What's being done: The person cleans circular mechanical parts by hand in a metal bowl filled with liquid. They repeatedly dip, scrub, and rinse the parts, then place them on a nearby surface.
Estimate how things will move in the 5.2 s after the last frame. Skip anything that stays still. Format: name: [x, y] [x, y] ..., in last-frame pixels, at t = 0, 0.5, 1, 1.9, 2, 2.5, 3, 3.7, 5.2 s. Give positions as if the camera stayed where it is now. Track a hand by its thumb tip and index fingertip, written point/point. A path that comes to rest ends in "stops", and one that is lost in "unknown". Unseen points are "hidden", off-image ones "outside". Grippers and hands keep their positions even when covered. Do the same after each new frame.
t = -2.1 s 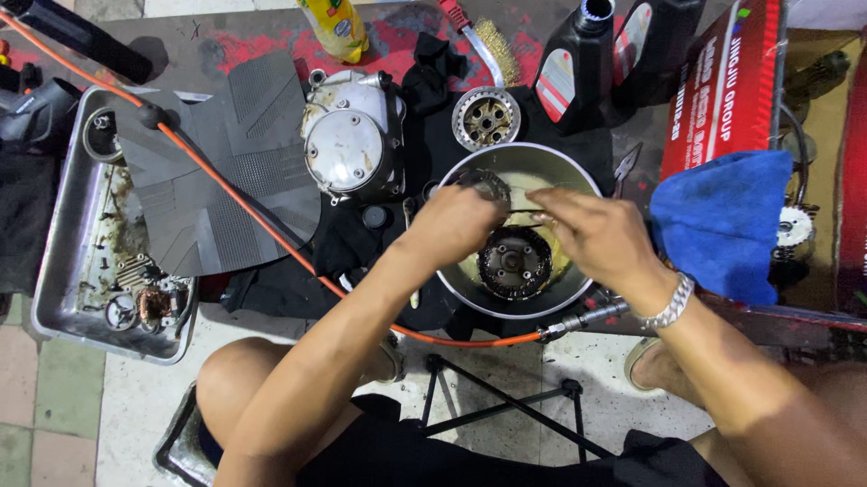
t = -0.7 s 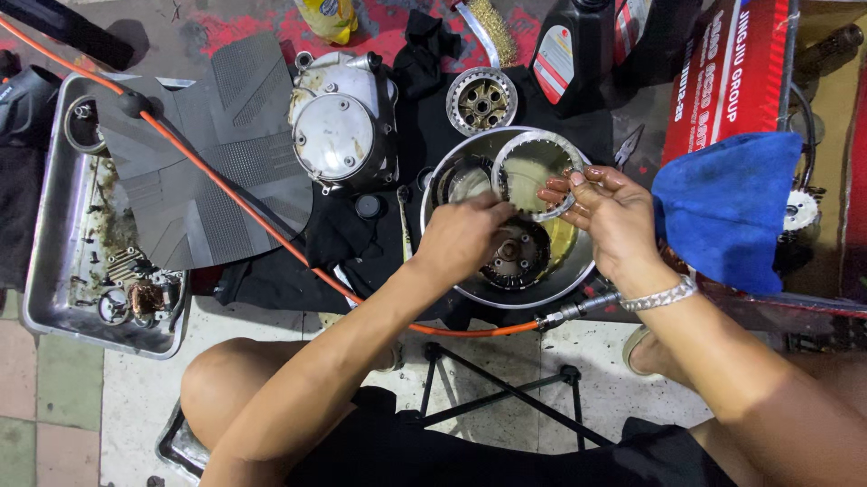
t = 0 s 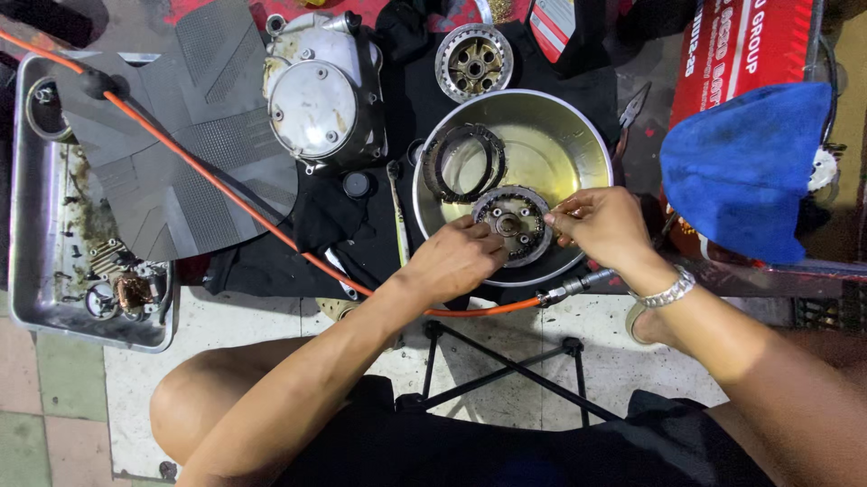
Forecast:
black clutch friction ring: [466, 162] [466, 162] [466, 162] [466, 162] [466, 162] [466, 162] [468, 162] [513, 174] [530, 148]
black clutch friction ring: [459, 165] [459, 165] [459, 165] [459, 165] [459, 165] [459, 165] [464, 164] [493, 171] [483, 185]
left hand: [486, 263]/[495, 254] [492, 267]/[494, 260] [492, 256]/[503, 243] [476, 243]/[475, 230] [476, 242]/[475, 229] [476, 242]/[478, 226] [450, 171]/[443, 154] [505, 194]/[514, 173] [498, 165]/[495, 154]
right hand: [550, 221]/[558, 220] [548, 226]/[554, 213] [548, 226]/[553, 209] [546, 238]/[548, 221] [547, 240]/[548, 224] [544, 250]/[535, 224] [549, 235]/[545, 194] [554, 189]/[540, 163] [571, 201]/[585, 170]

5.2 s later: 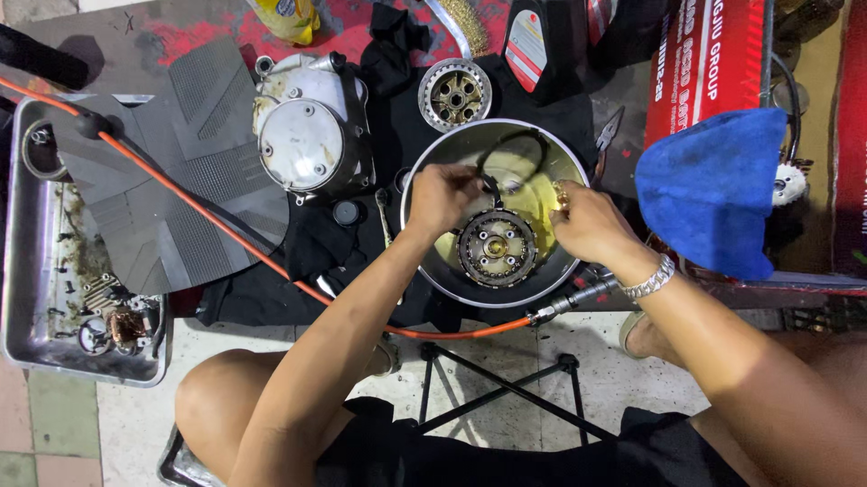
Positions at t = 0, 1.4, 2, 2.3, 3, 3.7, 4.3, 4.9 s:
black clutch friction ring: [512, 165] [504, 177] [494, 175] [499, 190] [513, 188] [518, 164] [514, 202] [519, 171]
left hand: [481, 183]/[478, 172] [464, 204]/[457, 207] [458, 199]/[456, 207] [515, 245]/[504, 195] [497, 200]/[498, 184] [482, 190]/[484, 177] [476, 195]/[478, 188] [495, 211]/[496, 199]
right hand: [553, 215]/[565, 185] [537, 193]/[534, 194] [537, 199]/[538, 192] [533, 188]/[535, 202] [537, 198]/[532, 183] [560, 173]/[555, 171] [545, 175]/[538, 170] [562, 171]/[556, 167]

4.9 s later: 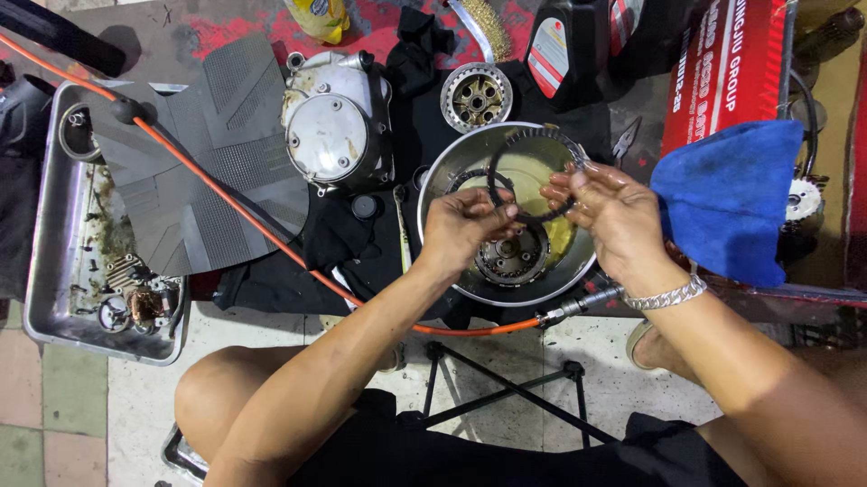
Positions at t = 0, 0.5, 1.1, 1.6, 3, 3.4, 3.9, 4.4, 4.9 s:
black clutch friction ring: [535, 173] [522, 171] [512, 236] stops
left hand: [510, 211]/[511, 200] [490, 197]/[496, 194] [482, 243]/[473, 231] [479, 262]/[470, 244] [476, 249]/[473, 234] [474, 247]/[472, 234] [473, 245]/[470, 237] stops
right hand: [577, 175]/[571, 171] [557, 191]/[558, 194] [547, 236]/[552, 230] [541, 238]/[550, 225] [544, 247]/[557, 241] [546, 247]/[559, 242] [544, 255]/[554, 247] [554, 238]/[561, 229] [552, 232]/[554, 224]

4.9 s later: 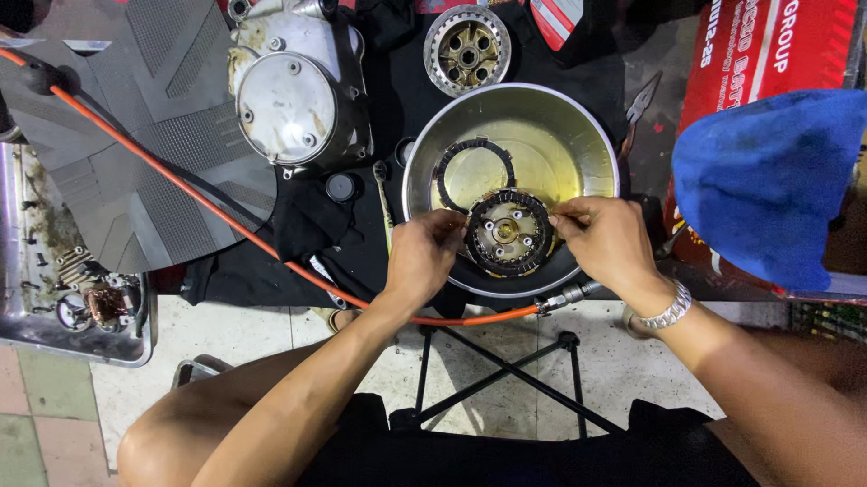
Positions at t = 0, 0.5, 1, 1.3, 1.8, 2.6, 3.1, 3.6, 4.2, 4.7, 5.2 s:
black clutch friction ring: [508, 230] [507, 230] [511, 229] [509, 230] [509, 230] [521, 221] [509, 181] [508, 179] [511, 179] [512, 216] [514, 212]
left hand: [460, 230]/[464, 220] [461, 221]/[463, 212] [462, 232]/[462, 222] [462, 235]/[462, 226] [463, 232]/[462, 227] [461, 218]/[465, 217] [461, 214]/[454, 204] [458, 217]/[449, 206] [462, 216]/[455, 197] [455, 206]/[458, 213] [452, 207]/[458, 212]
right hand: [556, 218]/[558, 208] [557, 225]/[558, 220] [555, 213]/[558, 206] [555, 213]/[557, 207] [551, 210]/[556, 206] [581, 190]/[575, 187] [568, 203]/[569, 193] [575, 199]/[578, 177] [572, 202]/[570, 184] [570, 202]/[563, 191] [575, 198]/[565, 191]

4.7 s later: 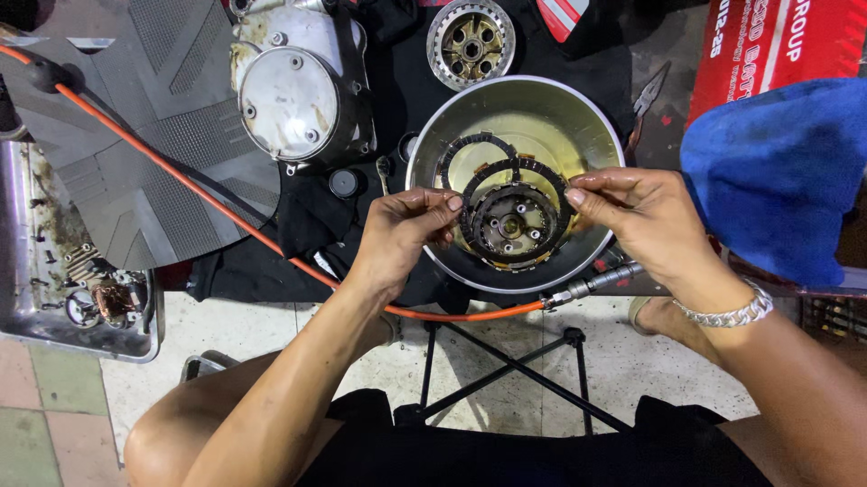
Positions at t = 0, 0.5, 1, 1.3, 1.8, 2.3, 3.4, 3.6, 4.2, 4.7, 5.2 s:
black clutch friction ring: [516, 212] [519, 208] [511, 183] [521, 222] [516, 224] stops
left hand: [458, 202]/[461, 209] [455, 203]/[461, 208] [447, 197]/[455, 197] [474, 246]/[471, 239] [476, 227]/[463, 209] [487, 216]/[476, 205] [490, 211]/[485, 188] [492, 212]/[488, 195] [491, 214]/[478, 190] [488, 229]/[467, 215] [473, 222]/[466, 217]
right hand: [576, 198]/[569, 186] [581, 194]/[571, 187] [583, 194]/[572, 181] [568, 213]/[567, 203] [552, 231]/[573, 214] [549, 232]/[567, 224] [536, 207]/[535, 183] [536, 205]/[538, 186] [535, 208]/[547, 186] [550, 219]/[557, 206] [554, 216]/[564, 210]

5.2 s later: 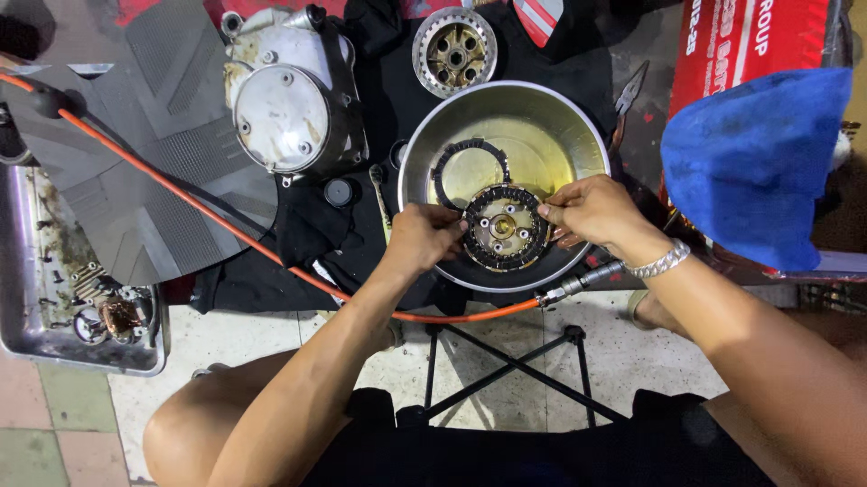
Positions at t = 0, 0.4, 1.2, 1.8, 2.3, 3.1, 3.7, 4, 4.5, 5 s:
silver steel clutch ring: [454, 51] [454, 51] [454, 51] [454, 51] [454, 51] [454, 51] [457, 50] [456, 49] [430, 74] [514, 188]
left hand: [464, 224]/[458, 220] [475, 259]/[460, 218] [498, 266]/[460, 210] [477, 254]/[462, 216] [475, 246]/[458, 212] [445, 140]/[440, 126] [426, 85]/[427, 80] [425, 92]/[424, 84] [404, 91]/[404, 82] [463, 201]/[465, 196]
right hand: [541, 214]/[551, 209] [533, 260]/[544, 203] [509, 271]/[547, 201] [516, 253]/[537, 187] [539, 238]/[550, 196] [540, 214]/[548, 183] [542, 209]/[555, 186] [546, 200]/[559, 171] [566, 212]/[550, 150] [521, 237]/[469, 180]

